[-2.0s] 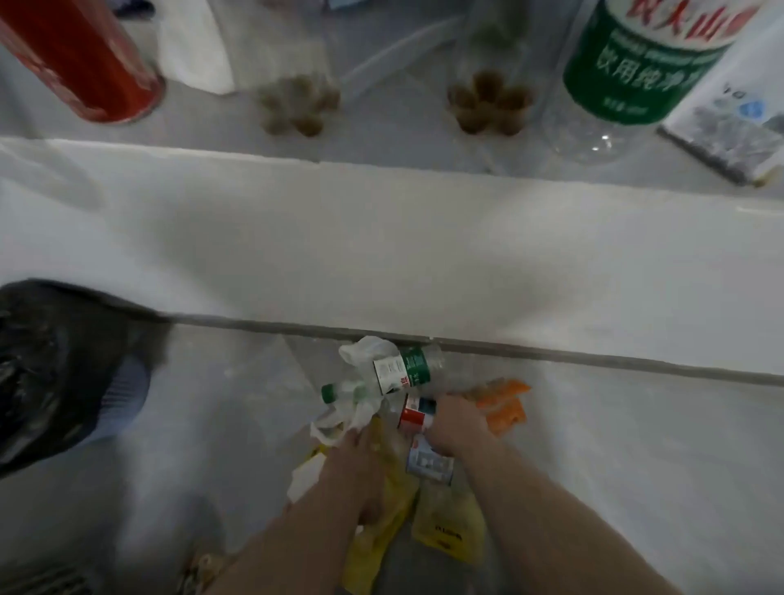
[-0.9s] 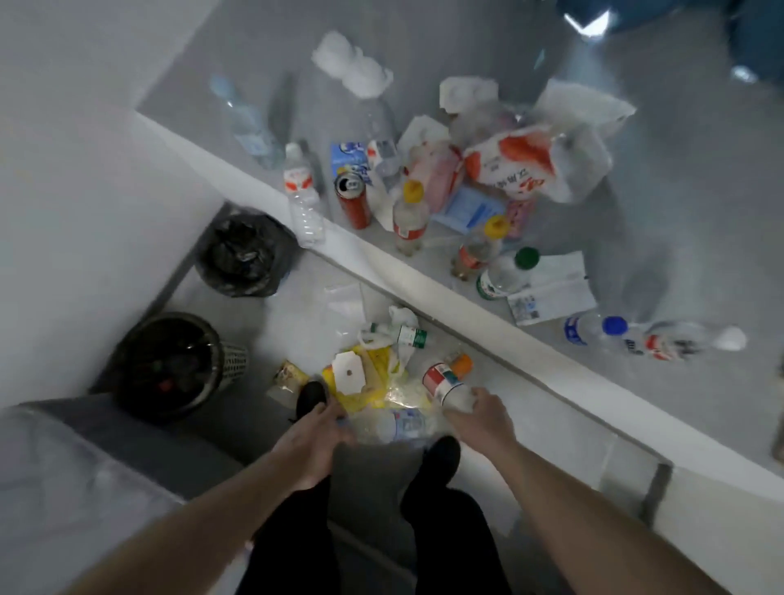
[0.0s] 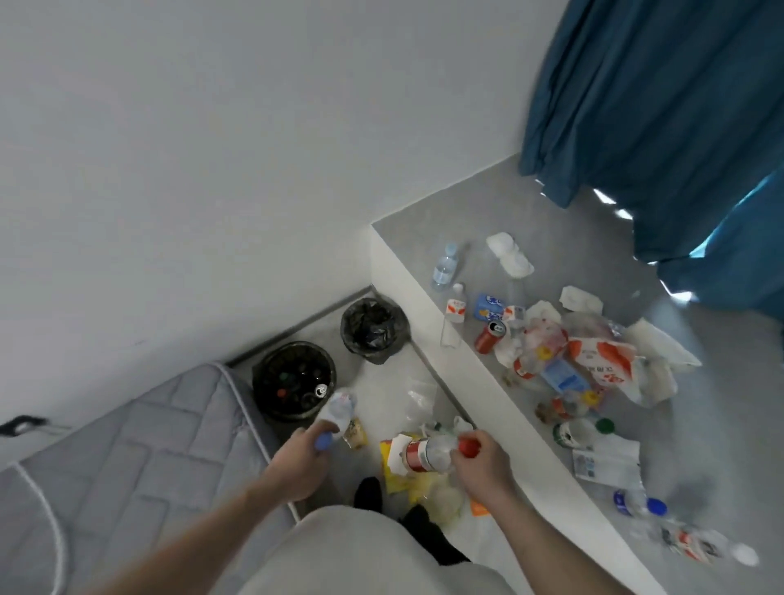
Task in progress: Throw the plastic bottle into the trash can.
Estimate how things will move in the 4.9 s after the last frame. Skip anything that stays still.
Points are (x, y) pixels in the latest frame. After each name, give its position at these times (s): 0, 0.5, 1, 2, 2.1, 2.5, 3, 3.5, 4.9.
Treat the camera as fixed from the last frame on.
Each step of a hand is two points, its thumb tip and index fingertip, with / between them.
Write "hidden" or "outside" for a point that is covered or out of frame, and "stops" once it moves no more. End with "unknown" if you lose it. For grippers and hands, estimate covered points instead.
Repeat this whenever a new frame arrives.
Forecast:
clear bottle with blue cap and pale label: (334, 417) (266, 408) (264, 356) (290, 383) (288, 384) (292, 380) (295, 388) stops
bottle with red cap and red label: (431, 453) (393, 394) (347, 350) (314, 368) (311, 376) (316, 381) (318, 377) (317, 375) (314, 382)
left hand: (325, 454)/(336, 434) (263, 407)/(259, 397) (256, 340)/(245, 343) (287, 380)/(279, 375) (285, 380)/(277, 376) (287, 372)/(288, 366) (290, 364)/(297, 360) (282, 371)/(292, 361) (239, 355)/(234, 363)
right hand: (454, 456)/(456, 442) (394, 393)/(394, 380) (344, 341)/(345, 331) (316, 368)/(318, 359) (314, 375)/(313, 366) (316, 375)/(316, 368) (317, 368)/(317, 363) (317, 366)/(317, 360) (308, 381)/(317, 366)

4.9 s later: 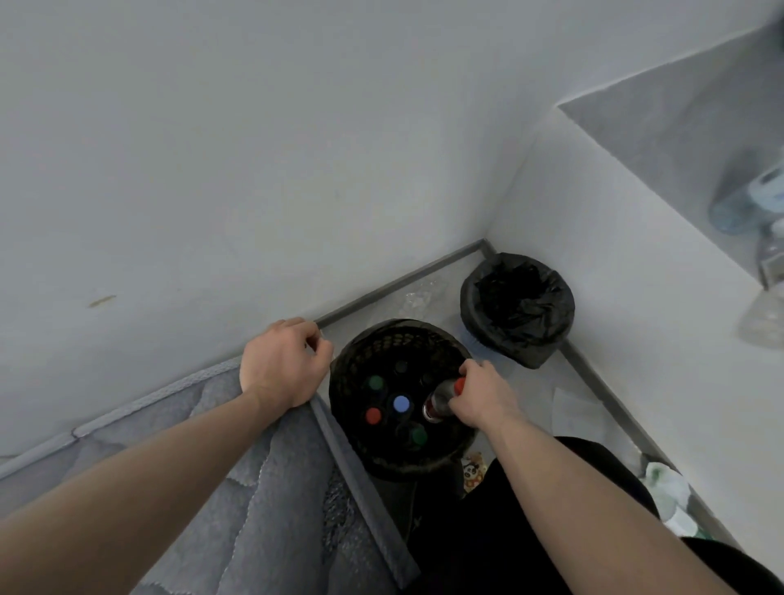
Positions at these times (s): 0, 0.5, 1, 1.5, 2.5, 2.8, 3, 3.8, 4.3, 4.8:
small light-blue bottle: (753, 199) (753, 199) (753, 199) (753, 199) (774, 188) (778, 177) (740, 196) (395, 359) (410, 365) (427, 365)
clear bottle with white cap and white-orange label: (769, 282) (769, 282) (769, 282) (769, 282) (776, 276) outside outside (550, 378) (537, 381) (534, 382)
left hand: (322, 340)/(313, 357) (357, 346)/(355, 328) (689, 300)/(701, 276) outside outside outside outside (397, 370)/(410, 354) (418, 364)/(425, 347) (439, 358)/(443, 331)
right hand: (449, 400)/(461, 370) (533, 379)/(548, 336) outside outside outside outside outside (536, 441)/(586, 398) (525, 426)/(563, 399) (524, 425)/(560, 399)

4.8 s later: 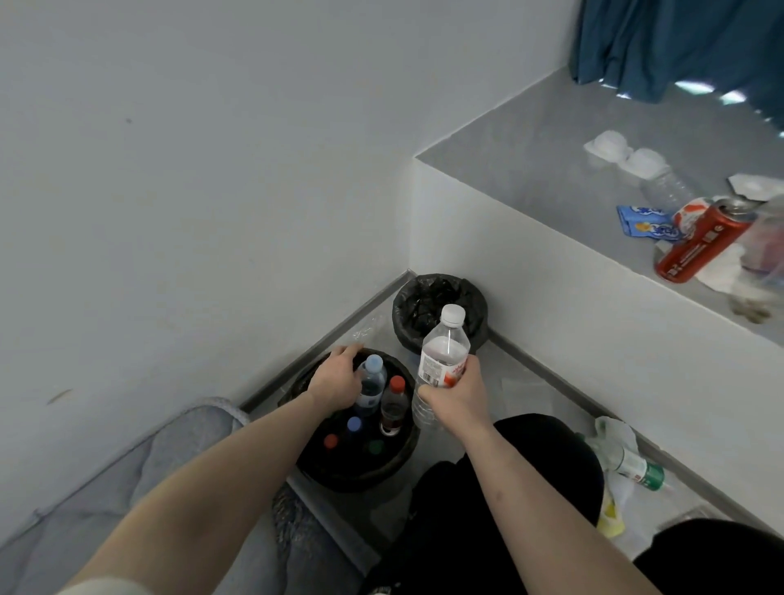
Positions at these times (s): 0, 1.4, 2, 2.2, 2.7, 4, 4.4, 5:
small light-blue bottle: (370, 384) (369, 414) (351, 368) (354, 365) (362, 367) (331, 396) stops
clear bottle with white cap and white-orange label: (441, 364) (444, 364) (440, 359) (443, 359) (442, 360) (415, 377) (389, 401) (360, 395)
left hand: (361, 367)/(362, 345) (373, 459)/(405, 436) (347, 354)/(349, 338) (354, 341)/(355, 327) (362, 343)/(362, 319) (385, 358)/(389, 325) (394, 392)/(386, 368) (371, 406)/(356, 378)
right hand: (422, 393)/(446, 365) (424, 392)/(450, 364) (418, 383)/(446, 360) (421, 383)/(449, 359) (422, 383)/(450, 358) (401, 407)/(419, 373) (386, 431)/(405, 374) (406, 420)/(419, 375)

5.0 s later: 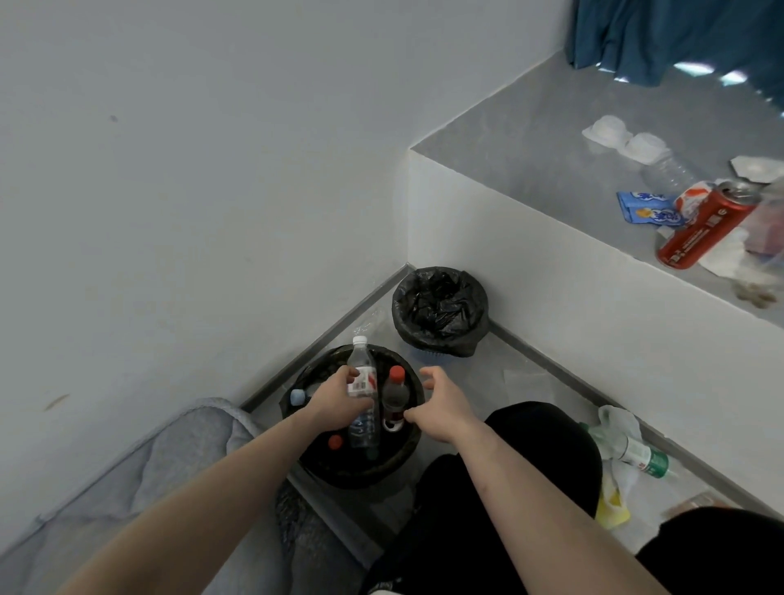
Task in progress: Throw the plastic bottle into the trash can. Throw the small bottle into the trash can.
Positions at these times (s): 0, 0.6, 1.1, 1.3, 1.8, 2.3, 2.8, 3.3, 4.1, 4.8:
clear bottle with white cap and white-orange label: (361, 391) (369, 379) (373, 381) (377, 384) (382, 429) (377, 445) stops
left hand: (373, 402)/(357, 374) (387, 400)/(356, 383) (386, 406)/(360, 384) (394, 394)/(361, 374) (379, 446)/(378, 410) (357, 423)/(370, 377) (496, 321)/(521, 278) (588, 396)/(585, 358) outside unknown
right hand: (408, 415)/(421, 370) (414, 407)/(426, 370) (417, 405)/(426, 371) (420, 406)/(432, 371) (418, 408)/(432, 371) (435, 388)/(445, 354) (644, 363)/(650, 324) (717, 473)/(732, 436) outside unknown

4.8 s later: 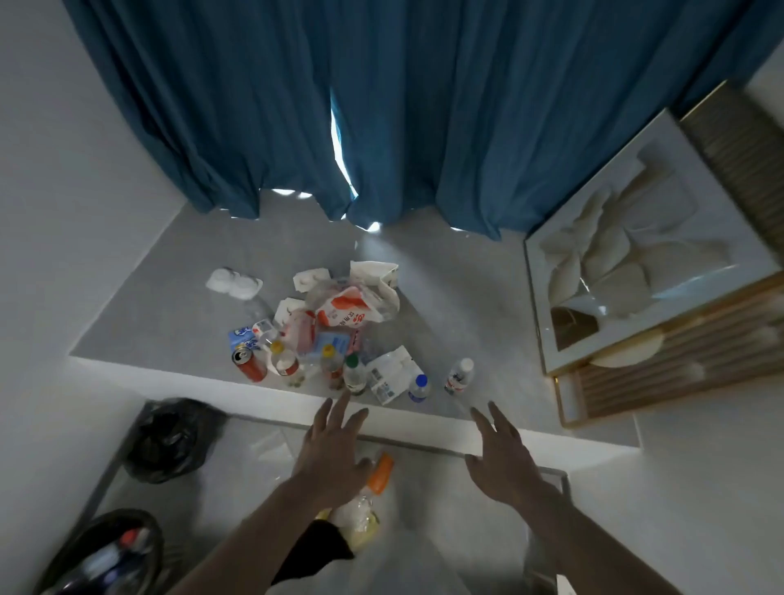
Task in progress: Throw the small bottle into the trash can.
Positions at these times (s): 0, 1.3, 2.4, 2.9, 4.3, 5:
bottle with dark-blue cap and blue label: (419, 389) (419, 389) (448, 372) (423, 426) outside outside
white-capped bottle with red, white and black label: (459, 377) (460, 376) (513, 372) (484, 379) (280, 475) (133, 482)
left hand: (373, 454)/(364, 403) (447, 393)/(430, 372) (468, 382)/(460, 369) (466, 436)/(442, 414) outside outside
right hand: (466, 453)/(475, 406) (486, 371)/(466, 361) (518, 361)/(513, 363) (500, 372)/(494, 376) (277, 490)/(271, 489) (116, 493)/(113, 490)

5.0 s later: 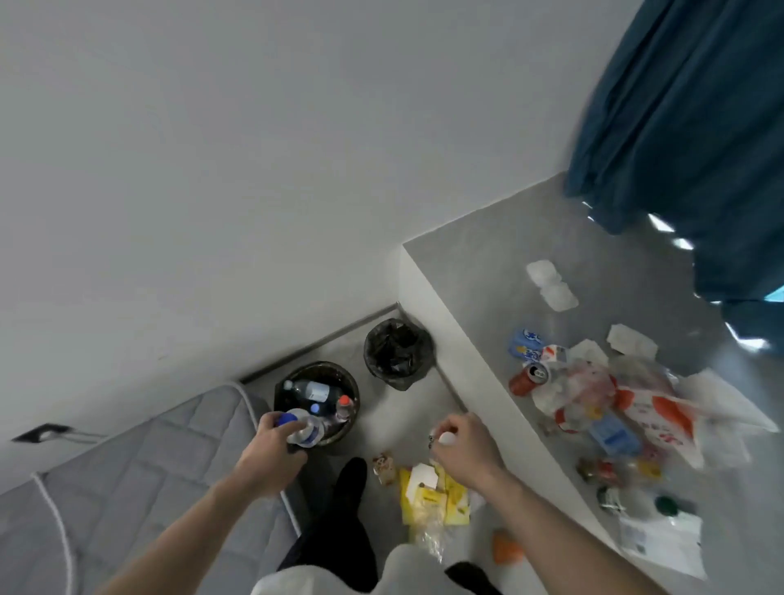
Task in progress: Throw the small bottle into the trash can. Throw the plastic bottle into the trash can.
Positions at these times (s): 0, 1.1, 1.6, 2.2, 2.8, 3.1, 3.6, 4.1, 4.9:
bottle with dark-blue cap and blue label: (303, 427) (336, 416) (331, 422) stops
white-capped bottle with red, white and black label: (441, 439) (397, 421) (362, 388) (320, 403) (312, 409) stops
left hand: (296, 460)/(303, 430) (334, 435)/(337, 415) (321, 413)/(327, 402) (276, 404)/(282, 395) (272, 399)/(283, 389) (299, 382)/(314, 369) (369, 378)/(387, 359) (520, 506)/(530, 460) (570, 569)/(590, 509)
right hand: (437, 446)/(436, 441) (388, 415)/(391, 410) (352, 379)/(356, 375) (305, 395)/(305, 390) (329, 401)/(330, 383) (365, 413)/(374, 385) (463, 455)/(484, 420) outside/(629, 580) outside

